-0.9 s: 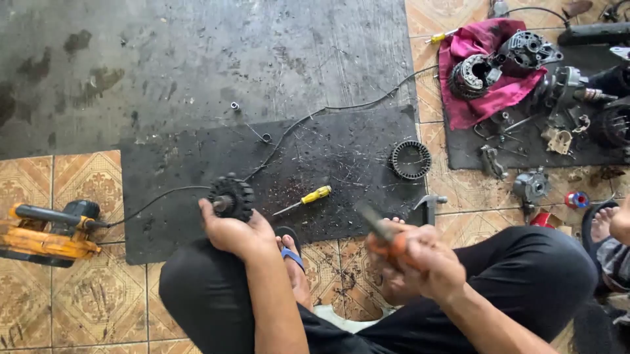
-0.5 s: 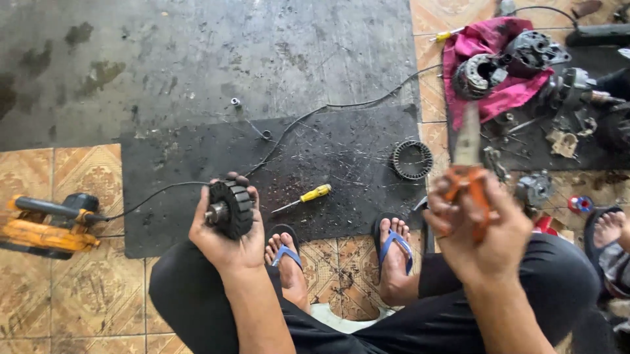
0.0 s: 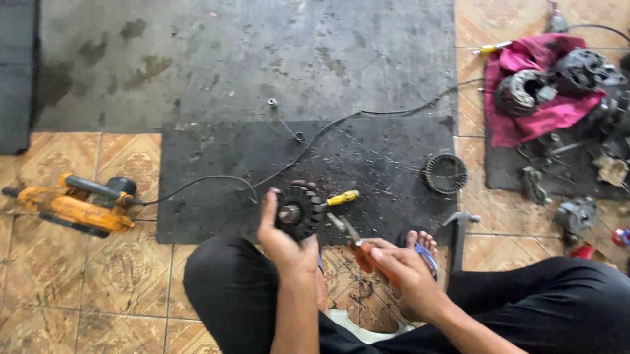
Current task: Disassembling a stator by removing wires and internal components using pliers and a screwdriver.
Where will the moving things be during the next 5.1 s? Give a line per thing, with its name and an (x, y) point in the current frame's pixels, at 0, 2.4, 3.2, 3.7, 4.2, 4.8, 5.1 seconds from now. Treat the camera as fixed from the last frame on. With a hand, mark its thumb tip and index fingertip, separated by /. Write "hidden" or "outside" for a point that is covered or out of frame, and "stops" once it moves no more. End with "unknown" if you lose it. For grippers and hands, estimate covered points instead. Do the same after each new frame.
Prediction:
black slotted motor core with shaft: (298, 212) (305, 207) (279, 202) (285, 202) (300, 211) (321, 215) (274, 205)
orange-handled needle-nose pliers: (361, 248) (498, 206) (529, 238) (576, 203) (362, 248) (380, 231) (373, 264)
left hand: (274, 197)/(275, 193) (284, 182)/(301, 176) (262, 191)/(269, 179) (262, 181)/(265, 180) (276, 196)/(274, 192) (299, 190)/(298, 187) (251, 198)/(250, 195)
right hand: (374, 252)/(358, 261) (524, 228)/(491, 212) (551, 253)/(498, 241) (599, 217)/(548, 198) (381, 254)/(363, 260) (393, 233)/(373, 234) (389, 271)/(390, 283)

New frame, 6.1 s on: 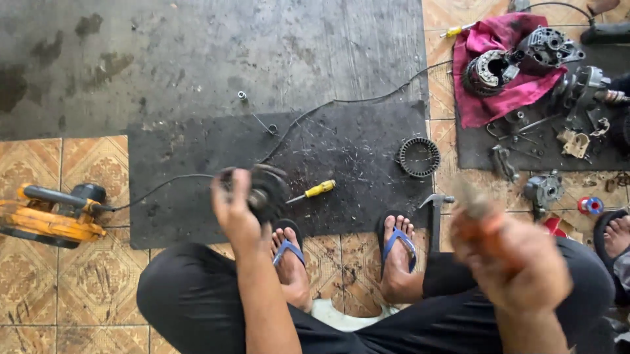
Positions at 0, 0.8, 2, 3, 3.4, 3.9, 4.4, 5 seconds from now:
black slotted motor core with shaft: (263, 194) (272, 222) (280, 207) (261, 212) (274, 215) (283, 213) (266, 212) (224, 211)
orange-handled needle-nose pliers: (486, 226) (339, 236) (474, 174) (331, 254) (360, 232) (392, 193) (457, 180) (444, 219)
left hand: (235, 177)/(232, 174) (245, 198)/(246, 186) (252, 187)/(247, 182) (234, 205)/(241, 201) (246, 203)/(241, 202) (261, 188)/(258, 184) (237, 191)/(242, 187) (200, 209)/(207, 195)
right hand: (494, 227)/(466, 217) (356, 239)/(338, 242) (493, 206)/(472, 191) (339, 259)/(345, 281) (370, 244)/(364, 253) (411, 202)/(394, 200) (479, 197)/(453, 189) (478, 223)/(451, 226)

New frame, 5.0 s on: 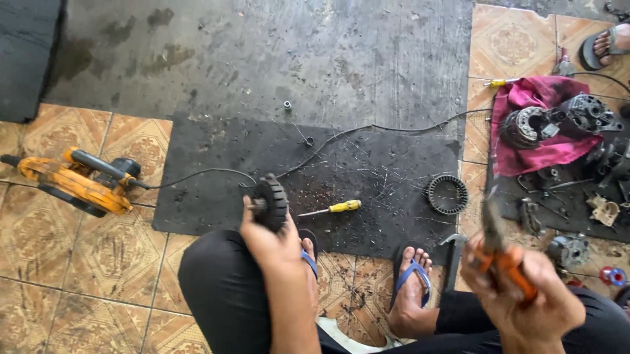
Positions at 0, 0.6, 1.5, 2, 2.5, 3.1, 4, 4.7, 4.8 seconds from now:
black slotted motor core with shaft: (270, 204) (316, 204) (340, 194) (322, 172) (268, 166) (256, 173) (258, 165) (262, 210) (232, 189)
orange-handled needle-nose pliers: (497, 252) (573, 210) (390, 226) (391, 246) (424, 259) (486, 222) (566, 227) (564, 246) (564, 248)
left hand: (249, 197)/(256, 185) (304, 181)/(300, 178) (331, 158)/(312, 151) (308, 145)/(297, 147) (248, 144)/(254, 139) (231, 158)/(233, 153) (230, 149)/(218, 153) (246, 172)/(246, 151) (217, 160)/(225, 152)
right hand: (534, 262)/(504, 260) (601, 237)/(571, 224) (409, 235)/(386, 235) (408, 254)/(394, 264) (440, 256)/(431, 274) (506, 226)/(482, 224) (580, 237)/(564, 223) unknown

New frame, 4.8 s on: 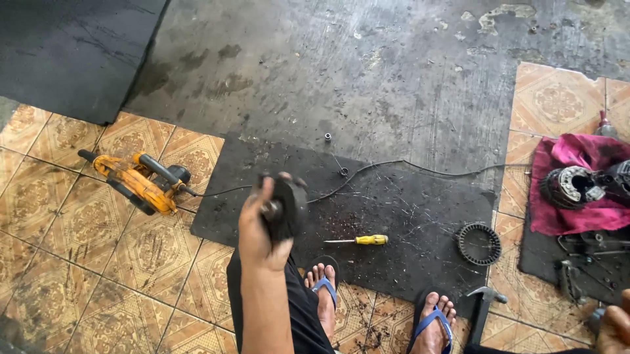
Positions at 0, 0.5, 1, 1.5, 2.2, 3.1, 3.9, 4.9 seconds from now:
black slotted motor core with shaft: (280, 208) (289, 216) (343, 223) (362, 224) (371, 228) (384, 234) (394, 240) (396, 245)
orange-handled needle-nose pliers: (602, 319) (571, 275) (392, 263) (425, 282) (424, 290) (430, 289) (437, 294) (436, 293)
left hand: (272, 183)/(278, 176) (261, 196)/(249, 198) (317, 203)/(304, 202) (346, 200)/(332, 199) (355, 203)/(342, 203) (369, 203)/(360, 198) (385, 212)/(374, 207) (392, 214)/(382, 210)
right hand: (626, 287)/(628, 284) (555, 263)/(553, 270) (403, 274)/(383, 278) (440, 298)/(416, 290) (441, 303)/(414, 309) (449, 299)/(434, 323) (459, 304)/(450, 342) (458, 301)/(429, 327)

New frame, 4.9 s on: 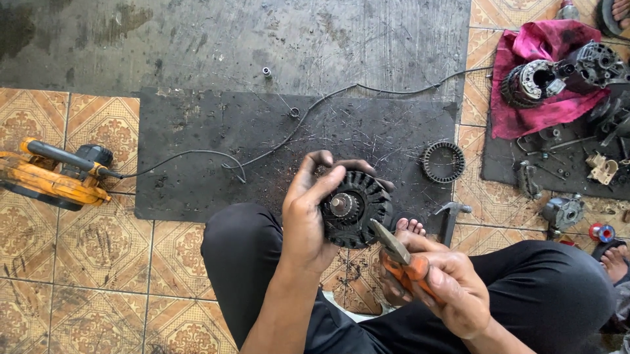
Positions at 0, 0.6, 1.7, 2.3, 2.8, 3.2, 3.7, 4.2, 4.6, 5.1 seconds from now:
black slotted motor core with shaft: (353, 208) (355, 209) (356, 210) (403, 221) (361, 215) (323, 221) (305, 226) (341, 231) (336, 227) (322, 222)
orange-handled needle-nose pliers: (406, 263) (417, 252) (419, 233) (459, 241) (417, 254) (400, 255) (396, 259) (399, 256) (404, 265) (392, 265)
left hand: (343, 172)/(331, 168) (341, 172)/(327, 170) (317, 203)/(311, 170) (366, 230)/(369, 154) (331, 188)/(353, 183) (295, 204)/(313, 192) (304, 230)/(318, 203) (365, 239)/(366, 210) (324, 216)/(344, 204) (289, 190)/(324, 192)
right hand: (431, 275)/(401, 298) (444, 266)/(408, 279) (445, 247)/(426, 272) (488, 256)/(472, 290) (445, 269)/(411, 271) (422, 279)/(402, 285) (412, 279)/(398, 272) (410, 274)/(401, 271) (418, 270)/(419, 292) (411, 269)/(412, 294)

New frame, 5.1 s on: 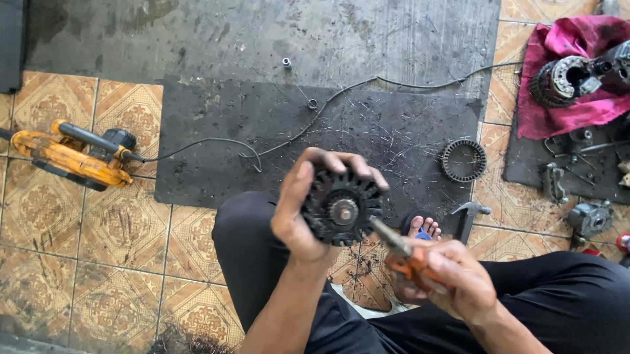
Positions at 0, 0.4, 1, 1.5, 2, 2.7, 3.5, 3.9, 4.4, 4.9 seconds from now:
black slotted motor core with shaft: (342, 205) (348, 204) (345, 203) (339, 198) (347, 195) (341, 195) (326, 196) (323, 196) (328, 196) (312, 203)
orange-handled needle-nose pliers: (408, 257) (416, 257) (415, 257) (408, 241) (410, 240) (419, 252) (434, 215) (426, 210) (429, 202) (402, 239)
left hand: (310, 171)/(345, 175) (317, 159)/(350, 169) (311, 168)/(346, 172) (307, 168)/(338, 169) (317, 167)/(341, 168) (314, 162)/(332, 164) (289, 163)/(320, 161) (285, 164)/(316, 162) (292, 165)/(323, 163) (291, 194)/(318, 179)
right hand: (428, 261)/(427, 287) (436, 263)/(402, 267) (436, 266)/(426, 294) (424, 259)/(402, 253) (420, 256)/(409, 255) (437, 258)/(416, 279) (461, 222)/(429, 216) (451, 217)/(434, 235) (449, 217)/(412, 207) (415, 259)/(394, 245)

